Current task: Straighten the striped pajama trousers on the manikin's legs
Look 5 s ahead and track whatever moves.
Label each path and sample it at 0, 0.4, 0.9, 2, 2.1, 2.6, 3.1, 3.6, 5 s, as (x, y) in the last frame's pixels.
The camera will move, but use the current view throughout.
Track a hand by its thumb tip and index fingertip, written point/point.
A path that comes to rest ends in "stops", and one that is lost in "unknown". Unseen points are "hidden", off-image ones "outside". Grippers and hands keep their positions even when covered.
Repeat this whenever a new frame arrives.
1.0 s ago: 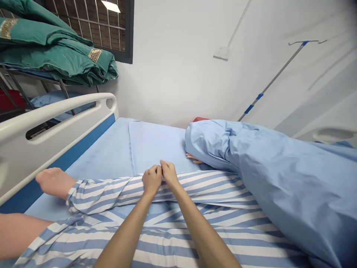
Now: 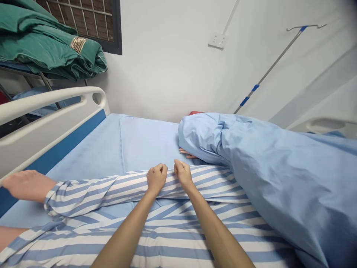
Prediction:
blue and white striped pajama trousers: (165, 214) (166, 211) (170, 211) (169, 211) (169, 212) (160, 214) (150, 211) (143, 207) (154, 217)
left hand: (163, 164)/(164, 173) (177, 161)/(178, 170) (185, 159)/(187, 167) (194, 165)/(195, 173) (186, 165)/(183, 172) (89, 171)/(87, 181) (85, 171)/(91, 176) (81, 163)/(87, 174) (110, 167)/(114, 174)
right hand: (175, 159)/(177, 170) (181, 156)/(183, 166) (191, 154)/(191, 163) (211, 156)/(210, 165) (210, 156)/(210, 165) (207, 157)/(207, 165) (86, 162)/(91, 173) (89, 166)/(91, 176) (110, 165)/(113, 175)

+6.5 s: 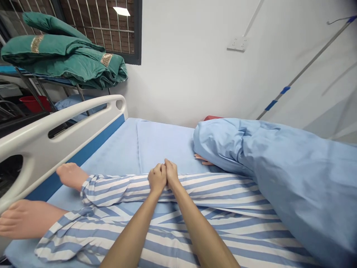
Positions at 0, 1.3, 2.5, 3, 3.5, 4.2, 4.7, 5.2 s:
blue and white striped pajama trousers: (180, 216) (187, 217) (191, 217) (195, 219) (188, 216) (180, 215) (171, 208) (163, 207)
left hand: (162, 166)/(164, 172) (189, 162)/(191, 169) (211, 165)/(213, 172) (214, 163)/(217, 173) (216, 170)/(217, 177) (112, 173)/(112, 178) (112, 172)/(114, 175) (111, 172)/(113, 175)
right hand: (165, 158)/(167, 167) (194, 163)/(193, 172) (216, 162)/(215, 169) (219, 163)/(217, 171) (238, 162)/(235, 170) (226, 165)/(226, 172) (124, 159)/(127, 169) (111, 165)/(112, 176)

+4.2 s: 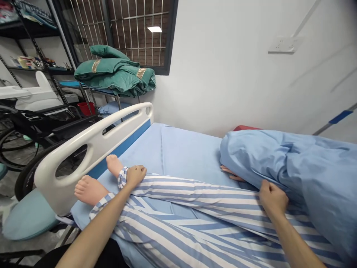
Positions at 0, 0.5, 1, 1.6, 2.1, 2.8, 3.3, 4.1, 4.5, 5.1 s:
blue and white striped pajama trousers: (204, 222) (195, 212) (188, 209) (188, 207) (191, 211) (195, 212) (198, 215) (196, 213) (197, 215) (198, 215)
left hand: (142, 169)/(142, 173) (142, 168)/(143, 171) (141, 167)/(142, 171) (147, 163)/(148, 168) (148, 167)/(149, 172) (156, 164)/(158, 171) (159, 165)/(159, 172) (164, 164)/(168, 171) (168, 165)/(170, 173) (175, 165)/(178, 172)
right hand: (263, 183)/(263, 190) (155, 158)/(156, 167) (143, 162)/(143, 171) (147, 160)/(147, 169) (150, 164)/(151, 173) (160, 160)/(159, 168) (161, 165)/(160, 173) (166, 161)/(166, 170) (173, 165)/(173, 174) (178, 162)/(179, 171)

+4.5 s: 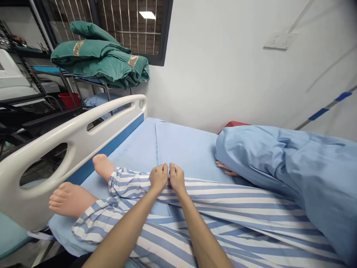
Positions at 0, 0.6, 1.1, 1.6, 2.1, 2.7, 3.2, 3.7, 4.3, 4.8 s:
blue and white striped pajama trousers: (200, 220) (200, 220) (205, 221) (207, 225) (211, 226) (212, 229) (216, 229) (219, 231) (221, 232) (223, 232)
left hand: (166, 164)/(168, 172) (174, 164)/(176, 172) (178, 158)/(180, 165) (187, 165)/(189, 173) (203, 167)/(205, 175) (204, 172)/(205, 181) (221, 172)/(222, 182) (228, 176)/(228, 185) (238, 177)/(239, 187) (252, 178)/(255, 187)
right hand: (171, 164)/(172, 174) (177, 161)/(178, 171) (187, 165)/(186, 175) (190, 165)/(190, 174) (209, 165)/(207, 173) (219, 172)/(220, 183) (228, 170)/(226, 179) (239, 174)/(239, 185) (260, 174)/(246, 174) (263, 174)/(252, 178)

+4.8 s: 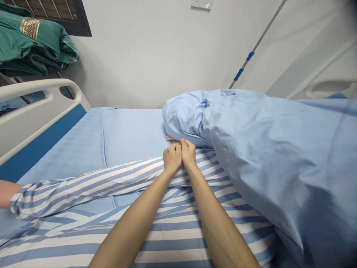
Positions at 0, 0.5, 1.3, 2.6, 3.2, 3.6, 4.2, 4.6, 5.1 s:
blue and white striped pajama trousers: (153, 204) (148, 202) (121, 221) (104, 233) (105, 248) (108, 248) (118, 230) (113, 252) (109, 261)
left hand: (178, 144)/(182, 151) (156, 153)/(155, 163) (5, 242)/(19, 246) (4, 240)/(18, 235) (6, 232)/(21, 236) (14, 234)/(21, 244) (24, 232)/(34, 242) (30, 236)/(36, 249) (31, 227)/(38, 239)
right hand: (184, 138)/(178, 144) (193, 140)/(192, 149) (167, 149)/(169, 157) outside outside outside/(6, 254) (23, 231)/(19, 247) outside/(4, 267) (29, 244)/(28, 256)

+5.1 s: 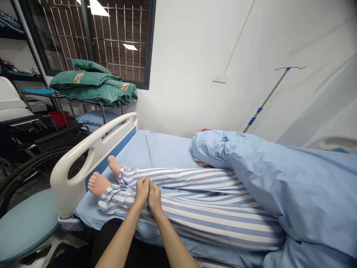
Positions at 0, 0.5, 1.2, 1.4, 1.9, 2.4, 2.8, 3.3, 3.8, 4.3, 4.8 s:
left hand: (147, 177)/(148, 185) (150, 184)/(153, 190) (154, 182)/(156, 188) (154, 183)/(156, 187) (157, 185)/(159, 182) (161, 185)/(163, 189) (160, 185)/(162, 190) (163, 183)/(167, 186) (163, 186)/(166, 190) (165, 186)/(168, 190) (168, 188)/(170, 193)
right hand: (151, 182)/(146, 190) (153, 181)/(151, 190) (158, 182)/(155, 190) (158, 181)/(156, 190) (161, 185)/(159, 194) (165, 184)/(162, 192) (164, 184)/(162, 194) (170, 183)/(167, 191) (171, 182)/(170, 191) (171, 186)/(167, 194) (173, 187)/(171, 195)

